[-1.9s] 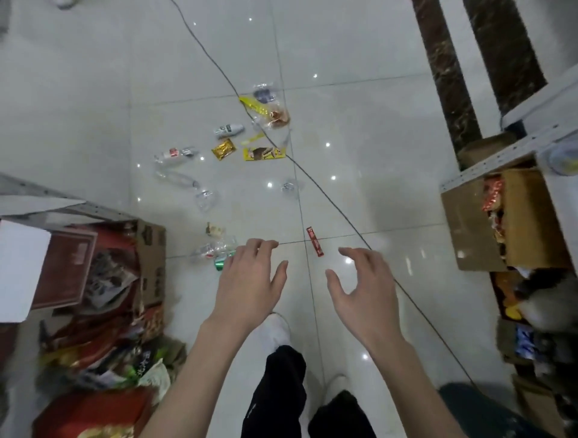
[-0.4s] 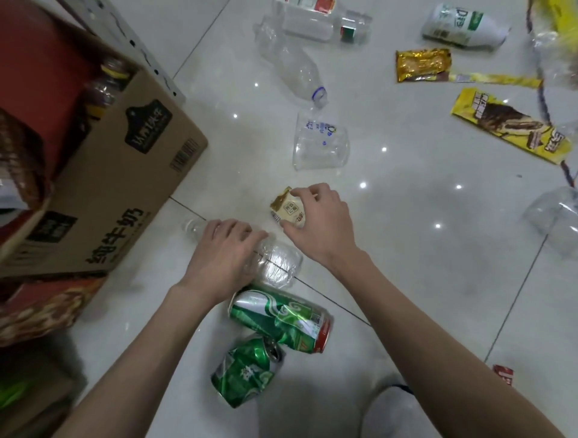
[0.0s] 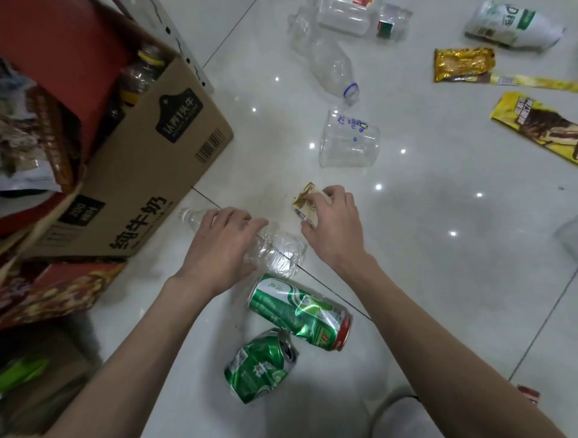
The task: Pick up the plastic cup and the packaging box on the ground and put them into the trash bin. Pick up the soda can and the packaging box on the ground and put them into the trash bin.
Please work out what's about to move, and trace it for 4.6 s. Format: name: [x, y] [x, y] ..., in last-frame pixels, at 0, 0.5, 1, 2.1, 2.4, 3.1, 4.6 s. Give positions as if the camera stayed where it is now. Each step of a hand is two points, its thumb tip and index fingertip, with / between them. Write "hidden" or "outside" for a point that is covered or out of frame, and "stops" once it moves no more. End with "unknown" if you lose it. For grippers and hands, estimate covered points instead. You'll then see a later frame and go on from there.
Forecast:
clear plastic bottle: [251, 238] [257, 229] [251, 272] hidden hidden hidden hidden
small beige and gold packet: [308, 204] [324, 204] [443, 199] hidden hidden hidden hidden
left hand: [252, 268]/[261, 224] [269, 254]/[273, 208] [281, 314]/[287, 221] unknown
right hand: [307, 225]/[311, 202] [333, 215]/[327, 196] [441, 218]/[447, 169] unknown

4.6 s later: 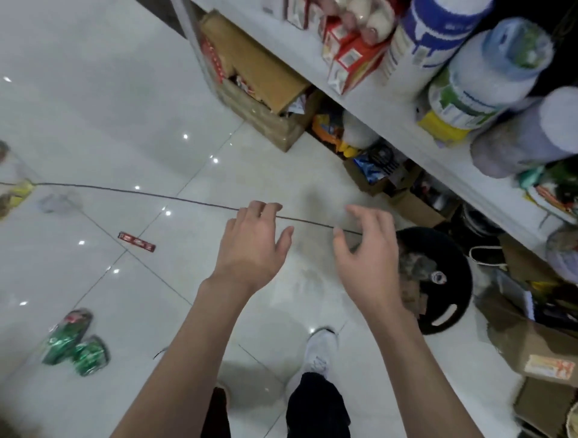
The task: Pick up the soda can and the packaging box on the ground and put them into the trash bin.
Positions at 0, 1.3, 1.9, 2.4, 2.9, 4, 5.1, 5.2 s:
tall green can with red rim: [68, 336] [68, 336] [58, 338] [41, 319] outside [301, 292] [393, 280] [393, 280]
narrow red sachet: [136, 241] [136, 241] [128, 239] [93, 245] outside [418, 316] hidden hidden
left hand: [289, 223]/[278, 202] [37, 333]/[18, 328] [82, 326]/[60, 313] [59, 305]/[32, 294] outside [356, 332]/[347, 277] [392, 278]/[381, 251] [362, 273]/[350, 247]
right hand: [339, 230]/[346, 209] [90, 265]/[84, 252] [125, 247]/[124, 236] [90, 252]/[87, 241] outside [419, 333]/[428, 315] [433, 282]/[440, 271] [409, 278]/[415, 264]

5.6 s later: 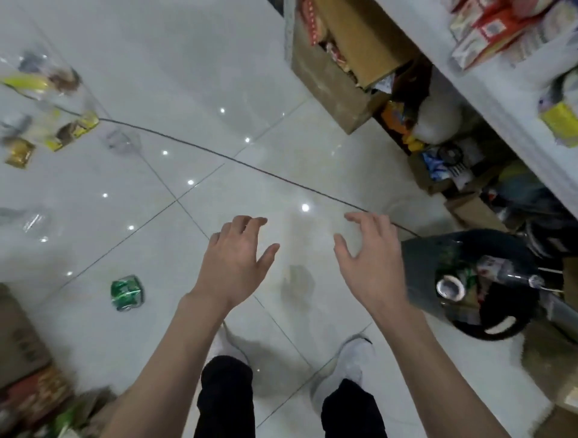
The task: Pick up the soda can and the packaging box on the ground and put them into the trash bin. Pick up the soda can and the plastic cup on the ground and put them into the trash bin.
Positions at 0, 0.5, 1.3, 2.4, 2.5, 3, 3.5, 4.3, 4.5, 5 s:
crushed green can: [127, 293] [127, 293] [124, 288] [84, 186] [85, 185] [21, 189] outside [456, 255] [468, 258] [460, 248]
clear plastic cup with barcode: [122, 141] [122, 141] [122, 141] [123, 145] [121, 145] [81, 133] [102, 69] [537, 307] [520, 314] [494, 294]
left hand: [274, 245]/[262, 222] [70, 304]/[61, 290] [138, 286]/[107, 284] [84, 191]/[50, 177] [83, 190]/[49, 176] [9, 194]/outside outside [527, 292]/[501, 236] [520, 290]/[506, 244] [501, 279]/[494, 243]
right hand: [340, 236]/[346, 218] [106, 248]/[112, 221] [113, 199]/[112, 184] [115, 152]/[101, 135] [112, 153]/[98, 134] [55, 151]/[47, 115] [6, 68]/outside [552, 316]/outside [529, 314]/[575, 315] [523, 300]/[554, 305]

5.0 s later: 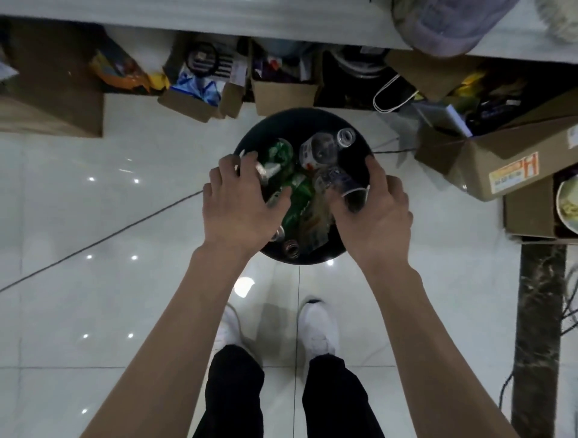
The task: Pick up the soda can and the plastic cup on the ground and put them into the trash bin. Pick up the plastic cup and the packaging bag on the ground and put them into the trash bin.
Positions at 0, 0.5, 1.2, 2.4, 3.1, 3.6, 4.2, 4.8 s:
left hand: [289, 189]/[252, 151] [188, 192]/[161, 163] outside outside outside outside outside outside
right hand: [332, 190]/[371, 157] [274, 179]/[308, 120] outside outside outside outside outside outside

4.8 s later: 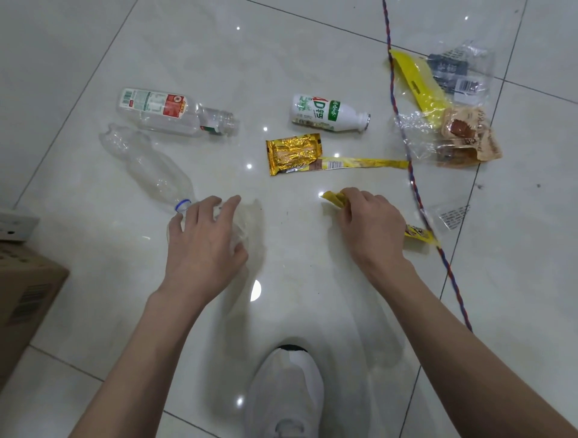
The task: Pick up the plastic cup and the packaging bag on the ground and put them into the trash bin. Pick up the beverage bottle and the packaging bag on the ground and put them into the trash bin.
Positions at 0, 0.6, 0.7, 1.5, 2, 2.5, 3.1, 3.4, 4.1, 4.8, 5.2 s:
yellow chocolate snack wrapper: [379, 217] outside hidden hidden hidden hidden hidden hidden hidden hidden hidden

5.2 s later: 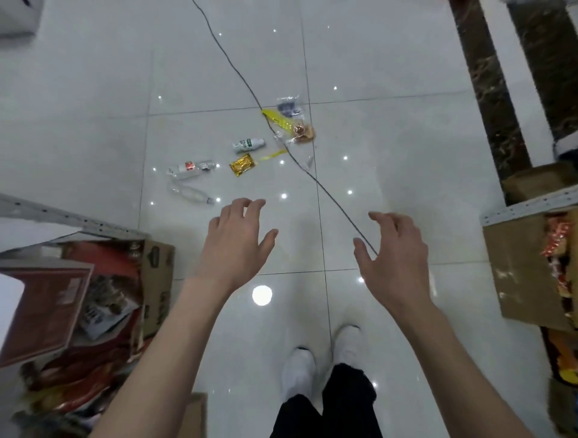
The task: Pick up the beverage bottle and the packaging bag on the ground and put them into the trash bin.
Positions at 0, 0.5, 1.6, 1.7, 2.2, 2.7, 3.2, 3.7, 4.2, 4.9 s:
small white drink bottle with green label: [248, 144] [248, 144] [248, 144] [248, 144] [251, 144] [252, 142] [254, 126] [282, 45] [335, 98] [524, 266]
clear and tan snack bag: [299, 134] [299, 134] [295, 134] [296, 135] [300, 137] [297, 139] [308, 128] [357, 58] [412, 128] outside
left hand: [274, 230]/[260, 202] [264, 122]/[250, 105] [257, 139]/[250, 127] [257, 141]/[250, 129] [256, 150]/[252, 136] [255, 146]/[253, 135] [260, 133]/[257, 116] [286, 60]/[285, 27] [334, 115]/[344, 80] [506, 279]/[545, 253]
right hand: [359, 242]/[372, 217] [324, 113]/[330, 91] [292, 136]/[293, 124] [291, 138]/[291, 125] [284, 145]/[284, 134] [290, 139]/[287, 136] [304, 114]/[299, 113] [362, 31]/[353, 27] [423, 109]/[417, 104] outside

